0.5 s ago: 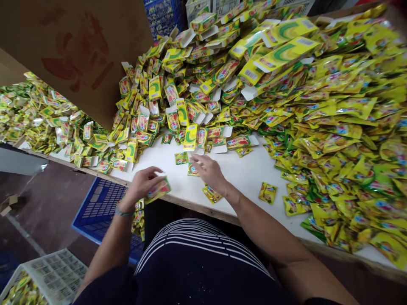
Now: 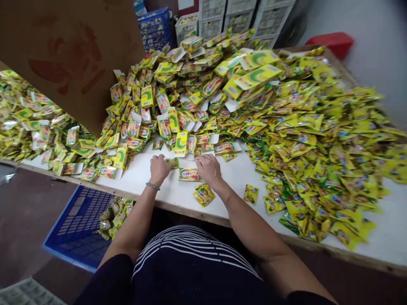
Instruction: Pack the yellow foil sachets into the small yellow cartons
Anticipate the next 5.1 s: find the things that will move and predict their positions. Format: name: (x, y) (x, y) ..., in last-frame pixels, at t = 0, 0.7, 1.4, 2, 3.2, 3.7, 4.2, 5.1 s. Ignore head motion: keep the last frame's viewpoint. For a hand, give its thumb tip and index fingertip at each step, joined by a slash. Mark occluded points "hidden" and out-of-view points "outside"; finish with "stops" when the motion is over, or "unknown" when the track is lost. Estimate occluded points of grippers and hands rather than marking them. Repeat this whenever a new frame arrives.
small yellow carton: (189, 175) (189, 175) (189, 175) (189, 175) (189, 175) (189, 175) (189, 175) (205, 179)
green foil sachet: (172, 164) (177, 170) (181, 168) (181, 172) (180, 168) (184, 171) (179, 180) (217, 169)
green foil sachet: hidden hidden (211, 143) (196, 164) (192, 166) stops
green foil sachet: hidden hidden hidden hidden (220, 152) (227, 163) stops
yellow foil sachet: (204, 194) (204, 194) (204, 194) (204, 194) (204, 194) (204, 194) (196, 194) (226, 174)
left hand: (172, 163)/(165, 160) (178, 167)/(174, 168) (181, 164)/(176, 163) (183, 166)/(177, 165) (178, 167)/(173, 160) (182, 168)/(176, 167) (180, 176)/(176, 175) (207, 187)/(204, 169)
right hand: (196, 159)/(193, 161) (225, 144)/(222, 138) (210, 143)/(212, 146) (200, 162)/(202, 159) (218, 152)/(218, 150) (234, 153)/(232, 157) (199, 192)/(203, 192) (222, 173)/(224, 171)

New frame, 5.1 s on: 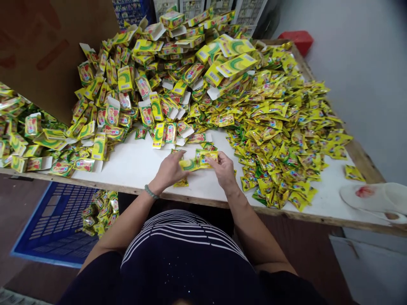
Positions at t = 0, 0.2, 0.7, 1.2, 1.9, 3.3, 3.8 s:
small yellow carton: (189, 164) (192, 162) (177, 164) (182, 159) (182, 159) (177, 162) (174, 168)
green foil sachet: (201, 156) (207, 149) hidden hidden hidden hidden hidden
yellow foil sachet: (209, 158) (214, 157) (195, 145) (196, 144) (196, 143) hidden hidden
left hand: (192, 173)/(188, 157) (186, 171)/(189, 159) (180, 166)/(178, 159) (183, 160)/(180, 157) (185, 157)/(180, 152) (179, 155)/(171, 149) (178, 160)/(172, 155)
right hand: (205, 159)/(207, 157) (213, 156)/(215, 155) (193, 146)/(194, 144) unknown

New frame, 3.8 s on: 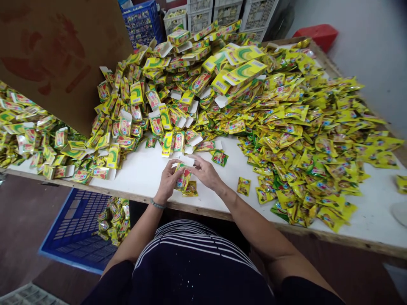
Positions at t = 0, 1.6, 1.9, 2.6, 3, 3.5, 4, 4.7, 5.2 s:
small yellow carton: (182, 177) (169, 185) hidden hidden hidden hidden hidden hidden hidden
small yellow carton: (167, 143) (167, 143) (167, 143) (167, 143) (167, 143) (168, 140) (171, 154) (182, 171) (185, 175)
green foil sachet: (219, 158) (219, 158) (219, 155) (201, 168) (197, 166) (197, 163) (199, 159) (205, 161) (205, 163)
yellow foil sachet: (190, 189) (190, 189) (190, 189) (189, 180) (191, 174) (192, 169) (190, 164) (197, 167) (197, 169)
left hand: (186, 169)/(180, 164) (171, 173)/(166, 167) unknown
right hand: (186, 167)/(185, 160) (182, 173)/(178, 164) (218, 154)/(219, 151) (193, 168)/(199, 169) (190, 165)/(196, 167) (192, 164)/(193, 159) (193, 160)/(192, 154) (198, 161)/(197, 155) (197, 165)/(196, 161)

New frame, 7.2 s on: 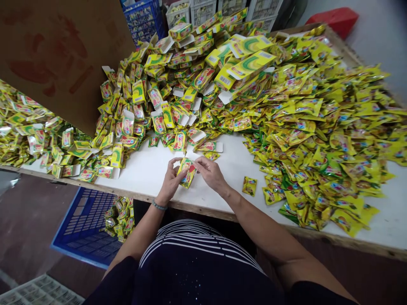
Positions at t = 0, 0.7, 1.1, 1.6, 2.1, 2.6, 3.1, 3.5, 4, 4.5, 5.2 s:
small yellow carton: (187, 173) (186, 176) (181, 175) (184, 178) (186, 177) (179, 178) (174, 180) hidden hidden hidden hidden
green foil sachet: (187, 162) (187, 162) (187, 162) (187, 162) (187, 162) (187, 162) (187, 162) (187, 162) (188, 164) (191, 174) (195, 165)
yellow foil sachet: (212, 156) (212, 156) (212, 156) (212, 156) (212, 156) (212, 156) (212, 156) (209, 155) (199, 161) (194, 168) (202, 160)
left hand: (187, 170)/(182, 161) (186, 167)/(182, 163) (181, 165)/(179, 163) (183, 169)/(182, 164) (183, 168)/(182, 164) (179, 166)/(178, 165) (173, 169)/(172, 168) (141, 174)/(138, 178) (193, 167)/(186, 161) (191, 167)/(187, 167) (176, 148)/(182, 134)
right hand: (191, 164)/(191, 167) (190, 165)/(188, 163) (191, 168)/(184, 164) (191, 168)/(183, 161) (191, 165)/(186, 164) (185, 175)/(180, 163) (177, 180)/(173, 164) (210, 155)/(207, 155) (201, 165)/(199, 156) (192, 169)/(190, 158) (198, 161)/(196, 159)

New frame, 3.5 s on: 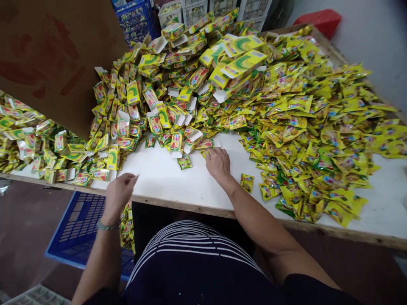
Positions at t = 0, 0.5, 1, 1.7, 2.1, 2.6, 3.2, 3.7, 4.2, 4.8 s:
small yellow carton: (177, 141) (177, 141) (177, 141) (177, 141) (184, 155) (195, 174) (200, 169) (185, 165) (189, 162) (192, 162)
green foil sachet: (184, 162) (186, 163) (189, 174) (193, 164) (198, 161) hidden hidden hidden hidden hidden
yellow foil sachet: (206, 153) (196, 161) (192, 168) (199, 159) (202, 155) (200, 155) (201, 161) (195, 159) stops
left hand: (138, 175)/(136, 180) (190, 166)/(183, 161) (189, 166)/(185, 166) (174, 147)/(179, 134) (169, 160)/(179, 147) (190, 178)/(185, 164) (192, 168)/(188, 167) (190, 165)/(187, 161) (188, 163)/(186, 159) (189, 166)/(188, 162)
right hand: (207, 154)/(204, 154) (199, 164)/(197, 155) (190, 169)/(188, 157) (195, 160)/(194, 158) (200, 158)/(197, 153) (199, 157)/(198, 152) (199, 164)/(196, 159) (195, 158)/(194, 157) (196, 154)/(198, 158) (193, 160)/(197, 159)

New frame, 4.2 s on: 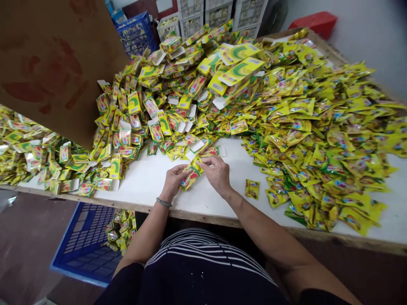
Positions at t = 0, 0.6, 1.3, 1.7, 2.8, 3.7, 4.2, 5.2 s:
left hand: (191, 171)/(188, 167) (191, 174)/(190, 170) (187, 168)/(181, 160) (188, 171)/(185, 165) (186, 172)/(184, 168) (156, 159)/(149, 159) (145, 151)/(140, 148) (195, 162)/(192, 155)
right hand: (199, 162)/(200, 166) (196, 168)/(200, 166) (190, 167)/(190, 163) (190, 170)/(191, 172) (189, 175)/(183, 169) (187, 176)/(183, 174) (188, 172)/(184, 174) (232, 142)/(228, 138)

